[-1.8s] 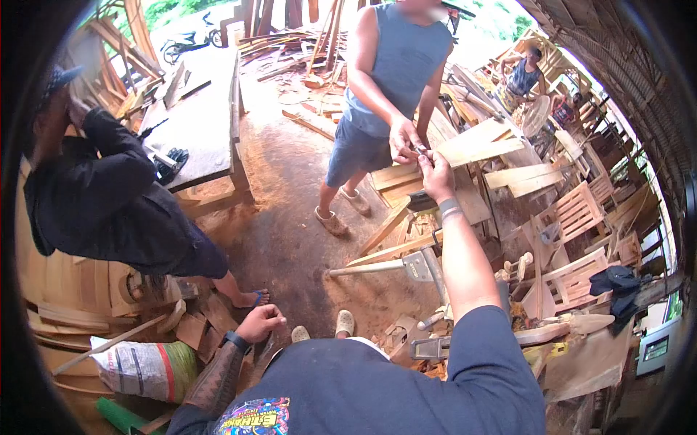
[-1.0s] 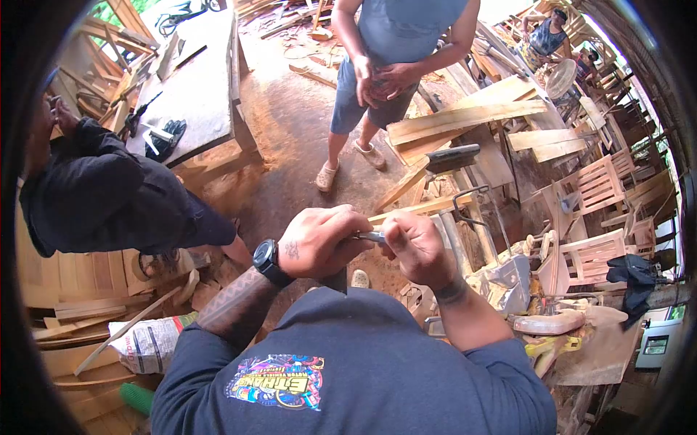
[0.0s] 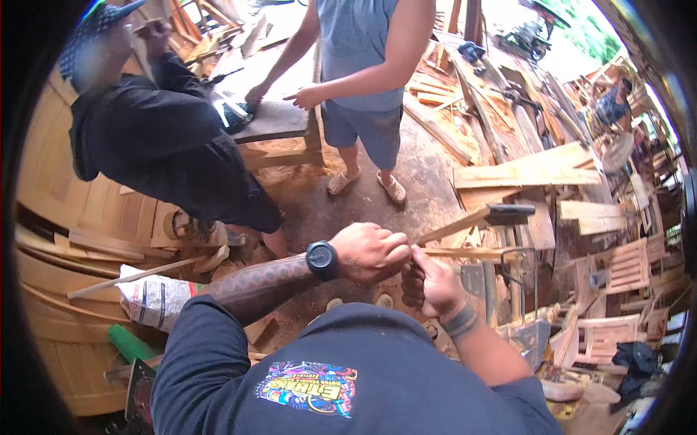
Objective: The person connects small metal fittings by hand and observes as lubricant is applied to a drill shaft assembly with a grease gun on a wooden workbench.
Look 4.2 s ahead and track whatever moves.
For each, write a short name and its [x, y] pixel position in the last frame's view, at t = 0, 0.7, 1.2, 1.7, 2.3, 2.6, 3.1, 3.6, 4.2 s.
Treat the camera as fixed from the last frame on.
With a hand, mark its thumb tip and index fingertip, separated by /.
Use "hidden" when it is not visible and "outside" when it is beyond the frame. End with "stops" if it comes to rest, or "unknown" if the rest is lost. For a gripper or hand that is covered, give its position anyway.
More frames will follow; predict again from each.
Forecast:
silver cylindrical coupler sleeve: hidden [404, 251] [408, 264] [411, 264] [411, 258] [416, 261] [421, 261] [420, 253] hidden
small metal hex fitting: hidden hidden hidden [423, 266] [424, 260] [433, 265] [436, 265] [436, 258] [417, 266]
dark square sheet: [382, 299] [356, 295] [369, 308] [375, 310] [374, 304] [374, 306] [377, 311] [378, 311] [359, 309]
left hand: [394, 265]/[396, 252] [395, 251]/[382, 251] [408, 275]/[393, 264] [415, 275]/[398, 265] [411, 270]/[399, 259] [415, 277]/[406, 261] [419, 277]/[409, 262] [420, 256]/[413, 258] [408, 272]/[412, 261]
right hand: [416, 251]/[412, 268] [406, 251]/[403, 241] [420, 265]/[412, 274] [421, 271]/[419, 269] [424, 269]/[424, 263] [432, 274]/[431, 254] [433, 271]/[435, 260] [433, 272]/[447, 258] [427, 261]/[421, 272]

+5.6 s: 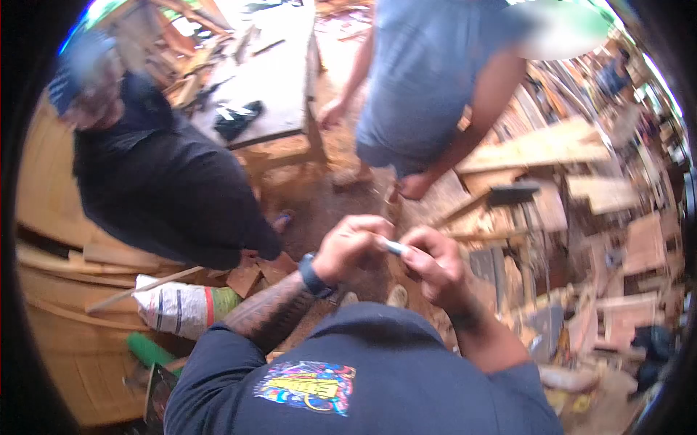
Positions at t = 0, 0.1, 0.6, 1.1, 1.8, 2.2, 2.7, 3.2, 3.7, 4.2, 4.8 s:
silver cylindrical coupler sleeve: [394, 247] [401, 250] [374, 197] [325, 122] [299, 98] [284, 85] hidden hidden hidden hidden hidden
dark square sheet: [347, 295] [348, 295] [349, 252] [306, 169] [299, 140] [294, 117] [281, 109] stops
left hand: [381, 241]/[382, 249] [387, 245]/[383, 254] [365, 198]/[367, 206] [316, 126]/[319, 133] [289, 106]/[293, 112] [291, 98]/[286, 100] [204, 86]/[201, 89] [199, 103]/[188, 107] stops
right hand: [409, 252]/[402, 255] [412, 250]/[404, 252] [374, 202]/[370, 192] [326, 124]/[321, 122] [300, 97]/[299, 99] [281, 86]/[285, 86] [258, 67]/[261, 67] [189, 82]/[188, 83] stops

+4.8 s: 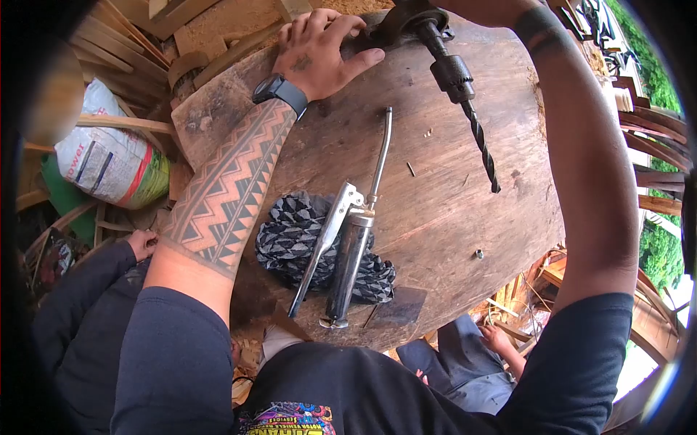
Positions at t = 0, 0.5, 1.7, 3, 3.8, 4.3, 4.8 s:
left hand: [375, 59]/[358, 28] [365, 48]/[350, 24] [265, 297]/[266, 299] [380, 410]/[374, 410] [476, 359]/[470, 360] [509, 351]/[503, 351] [506, 287]/[497, 283]
right hand: outside outside [422, 344]/[432, 338] [488, 314]/[490, 303] [490, 267]/[486, 256] [525, 262]/[520, 249] [531, 247]/[524, 233]

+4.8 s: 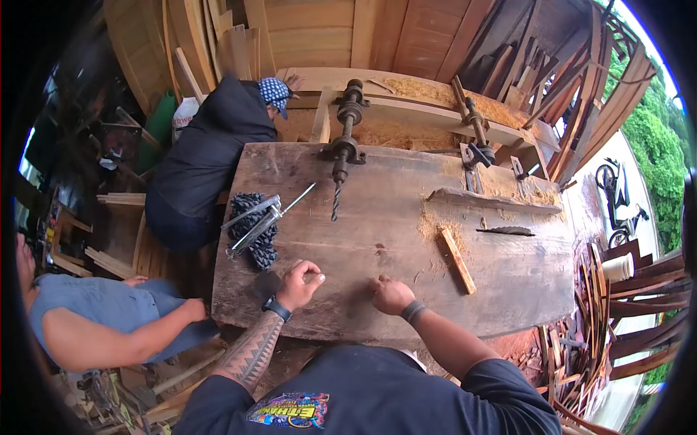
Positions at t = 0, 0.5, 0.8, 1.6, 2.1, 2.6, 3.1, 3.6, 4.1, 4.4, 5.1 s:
silver cylindrical coupler sleeve: hidden hidden hidden hidden hidden hidden hidden [324, 239] [325, 238] [325, 237] [373, 310]
left hand: [322, 278]/[317, 271] [344, 268]/[330, 248] [344, 266]/[329, 247] [343, 267]/[331, 246] [341, 265]/[331, 245] [341, 267]/[330, 247] [334, 269]/[327, 253] [315, 274]/[309, 271] [317, 241]/[319, 229] [330, 245]/[330, 234] [370, 318]/[372, 306]
right hand: [377, 298]/[376, 287] [376, 260]/[378, 252] [369, 184]/[370, 190] [371, 176]/[374, 180] [364, 174]/[368, 178] [367, 181]/[373, 187] [347, 201]/[349, 204] [357, 240]/[360, 232] [329, 244]/[327, 235] [338, 242]/[337, 235] [391, 286]/[390, 277]

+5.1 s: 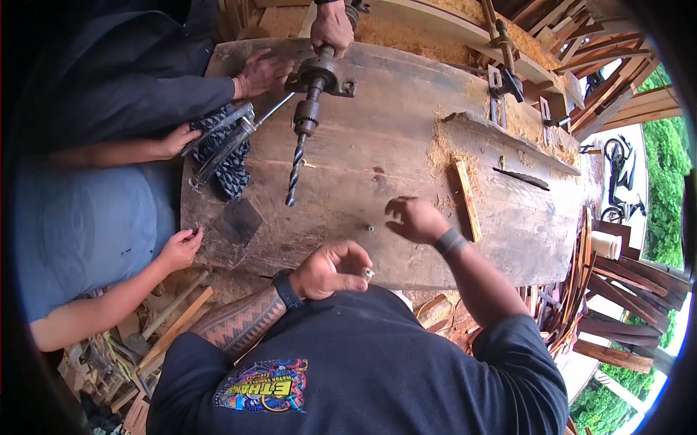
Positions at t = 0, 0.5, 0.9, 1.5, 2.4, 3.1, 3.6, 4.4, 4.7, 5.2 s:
silver cylindrical coupler sleeve: [368, 273] [362, 222] [379, 222] [405, 225] [502, 317] [488, 221] [461, 205] [473, 209] [477, 212] [477, 213]
small metal hex fitting: [370, 228] [394, 210] [402, 213] [423, 223] hidden hidden hidden [478, 210] stops
left hand: [363, 282]/[366, 266] [357, 232]/[365, 218] [379, 231]/[384, 215] [403, 235]/[404, 220] [483, 338]/[506, 305] [475, 230]/[479, 212] [449, 210]/[452, 200] [464, 220]/[468, 202] [466, 224]/[473, 207] [465, 225]/[473, 209]
right hand: [390, 226]/[389, 214] [394, 222]/[391, 205] [401, 227]/[398, 209] [427, 235]/[425, 214] [519, 235]/[496, 196] [495, 234]/[492, 227] [456, 196]/[455, 192] [483, 221]/[485, 202] [484, 221]/[486, 202] [482, 221]/[483, 207]

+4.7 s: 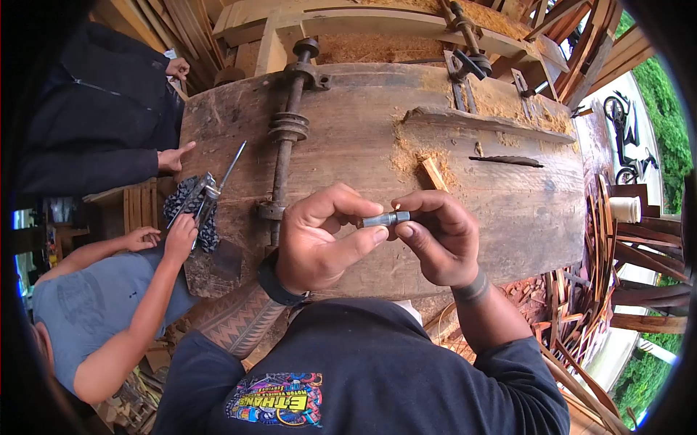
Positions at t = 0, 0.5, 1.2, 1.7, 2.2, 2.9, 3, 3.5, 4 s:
silver cylindrical coupler sleeve: [377, 221] [378, 222] [377, 225] [373, 222] [378, 217] [376, 215] [375, 214] [368, 213] [359, 212]
small metal hex fitting: [402, 216] [401, 219] [399, 222] [400, 215] [395, 197] [388, 199] [385, 201] [378, 198] [367, 197]
left hand: [376, 235]/[376, 215] [376, 237]/[378, 217] [372, 238]/[376, 217] [373, 236]/[374, 213] [377, 230]/[379, 210] [367, 213]/[370, 201] [366, 210]/[371, 202] [328, 192]/[332, 188] [253, 186]/[252, 185]
right hand: [400, 227]/[399, 206] [393, 228]/[398, 212] [402, 218]/[398, 225] [411, 206]/[399, 219] [408, 199]/[393, 195] [388, 209]/[385, 194] [384, 212]/[383, 197] [376, 207]/[375, 198] [368, 201]/[365, 197]

